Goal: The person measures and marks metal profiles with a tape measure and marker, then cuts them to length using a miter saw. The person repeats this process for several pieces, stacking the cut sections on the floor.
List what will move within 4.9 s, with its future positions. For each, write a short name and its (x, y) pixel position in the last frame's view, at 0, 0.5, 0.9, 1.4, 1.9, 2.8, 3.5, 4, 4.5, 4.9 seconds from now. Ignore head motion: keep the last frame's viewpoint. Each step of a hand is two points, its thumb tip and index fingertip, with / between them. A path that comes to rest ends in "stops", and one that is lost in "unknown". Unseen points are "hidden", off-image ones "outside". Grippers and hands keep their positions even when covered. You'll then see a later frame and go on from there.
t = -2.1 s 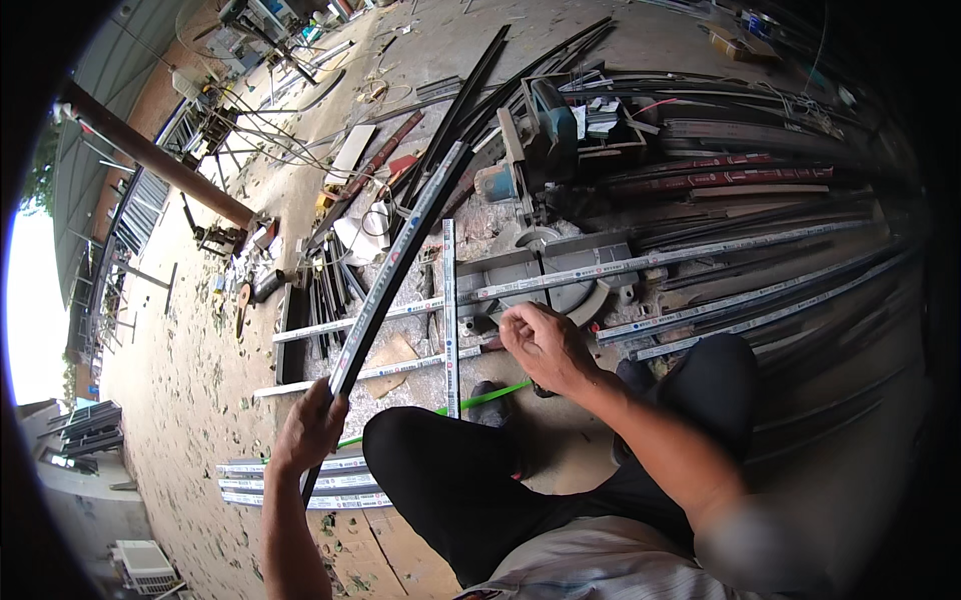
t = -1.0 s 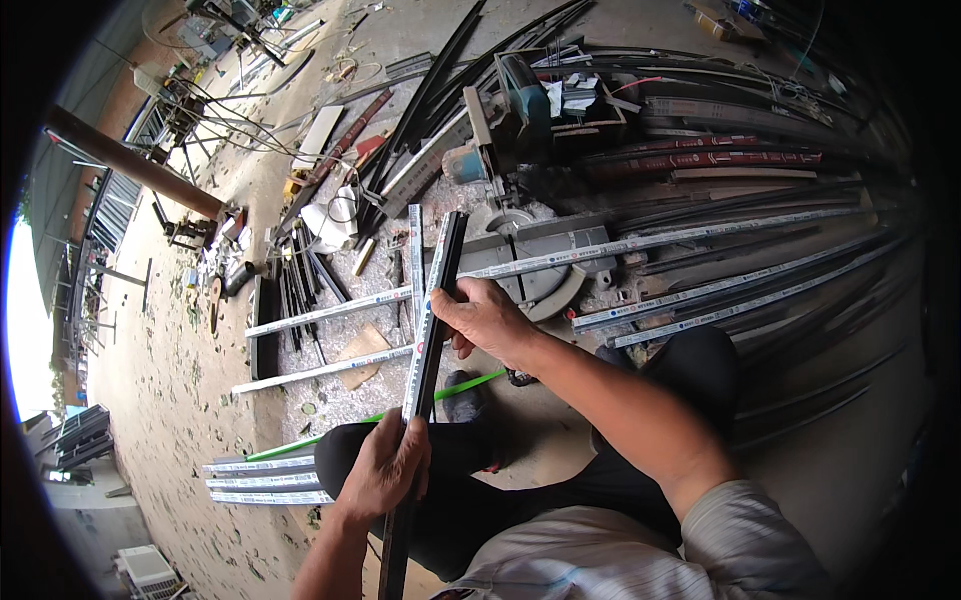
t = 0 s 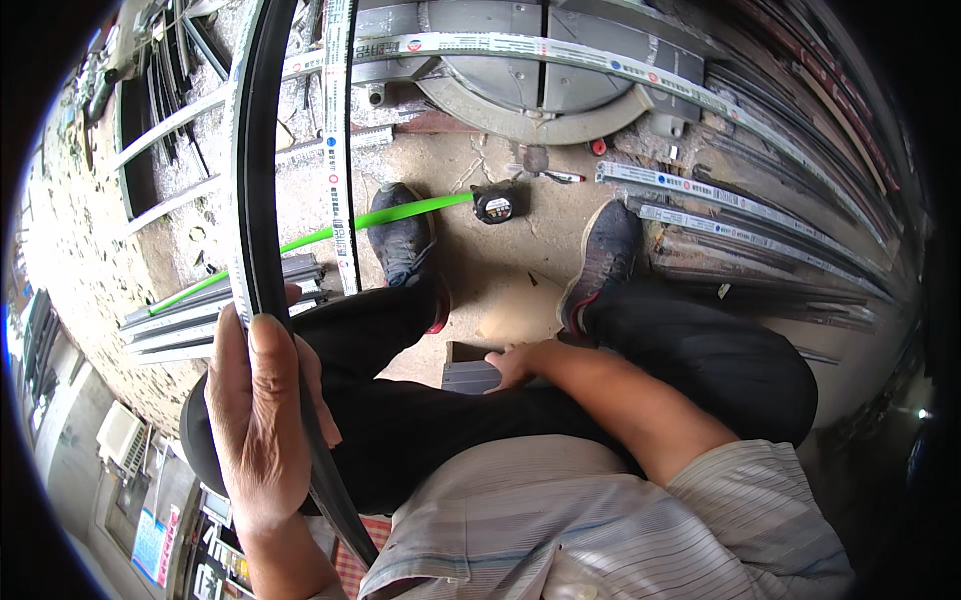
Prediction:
black metal profile with white label film: (264, 277) (274, 299) (307, 354) (415, 345) (480, 306) (515, 282) stops
small grey metal stool: (475, 372) (489, 368) (503, 405) (503, 405) (503, 405) hidden hidden hidden hidden hidden
left hand: (253, 315)/(289, 290) (271, 347)/(303, 325) (315, 388)/(339, 400) (436, 364)/(429, 383) (506, 332)/(481, 359) (533, 319)/(498, 339) stops
right hand: (483, 398)/(490, 361) (514, 398)/(515, 354) (498, 321)/(508, 293) (838, 48)/(814, 32) unknown

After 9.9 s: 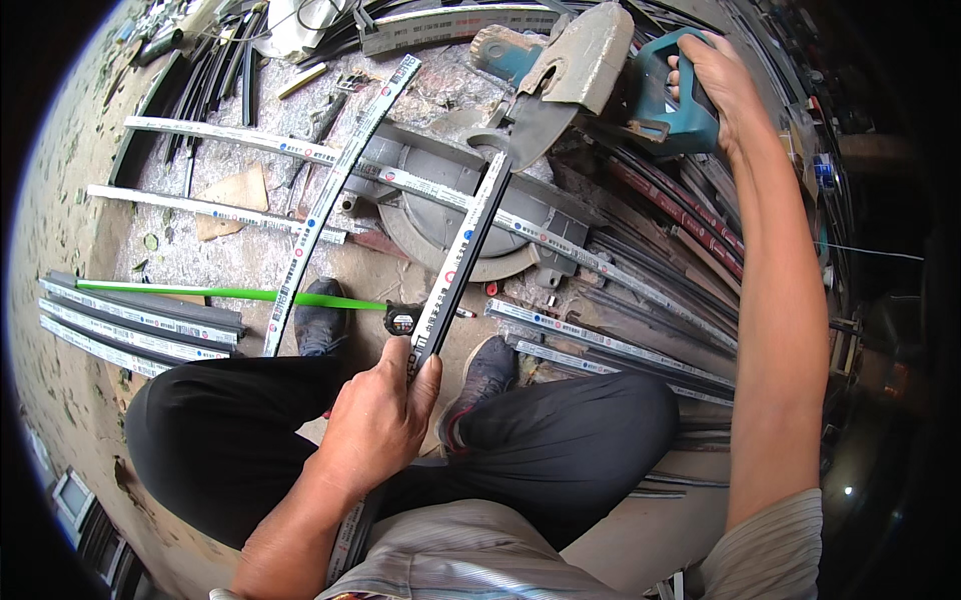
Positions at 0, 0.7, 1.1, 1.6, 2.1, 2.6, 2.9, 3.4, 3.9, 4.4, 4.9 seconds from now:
black metal profile with white label film: (425, 340) (437, 353) (434, 352) (438, 352) (454, 352) (451, 386) (380, 416) (48, 380) (186, 399) (183, 347) (175, 316)
teal and grey miter saw: (583, 79) (576, 90) (574, 98) (580, 110) (584, 113) (583, 95) (578, 88) (575, 95) (593, 96) stops
left hand: (435, 368)/(406, 379) (430, 364)/(401, 380) (425, 358)/(394, 374) (419, 355)/(394, 364) (409, 330)/(385, 354) (384, 358)/(386, 378) (326, 378)/(353, 373) (56, 336)/(77, 327) (226, 404)/(217, 393) (212, 346)/(205, 333) (194, 323)/(186, 315)
right hand: (679, 38)/(685, 33) (675, 53)/(674, 53) (671, 67)/(682, 60) (664, 82)/(682, 72) (657, 87)/(678, 78) (658, 62)/(677, 55) (659, 57)/(678, 50) (681, 61)/(691, 55) (696, 63)/(698, 57) (701, 63)/(706, 57) (703, 59)/(706, 55)

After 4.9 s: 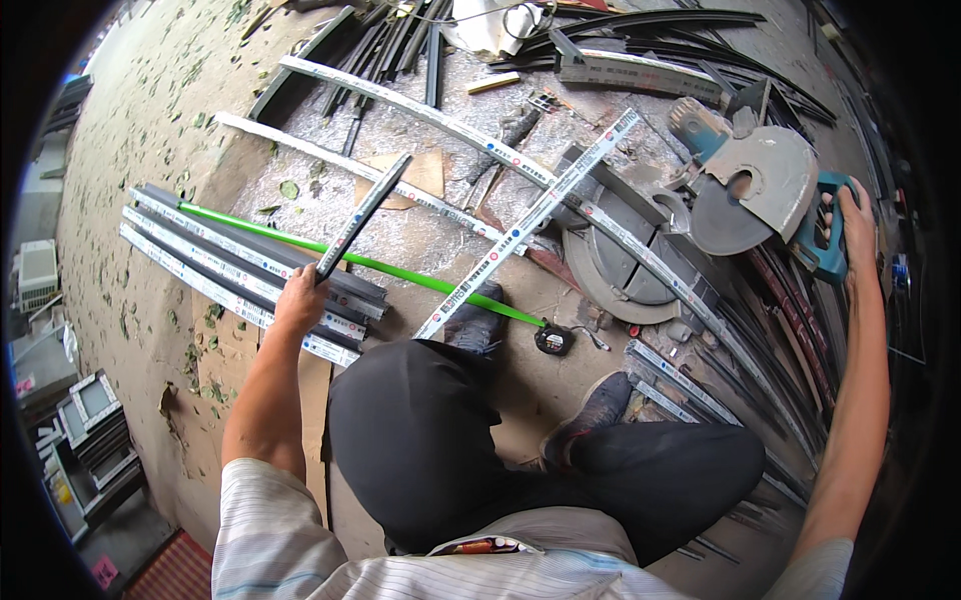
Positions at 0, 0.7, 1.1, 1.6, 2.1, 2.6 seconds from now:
black metal profile with white label film: (320, 274) (336, 216) stops
black metal profile with white label film: (527, 222) (527, 222) (530, 211) (534, 199) (542, 167) (634, 263)
teal and grey miter saw: (755, 187) (757, 187) (757, 184) (760, 182) (761, 176) (757, 167)
left hand: (325, 285)/(316, 274) (430, 219)/(416, 199) (546, 219)/(519, 197) (547, 195)/(519, 197) (536, 166)/(511, 188) (595, 236)/(510, 272)
right hand: (841, 183)/(841, 175) (838, 178)/(839, 171) (838, 177)/(839, 169) (835, 177)/(837, 166) (829, 171)/(834, 163) (823, 159)/(829, 153)

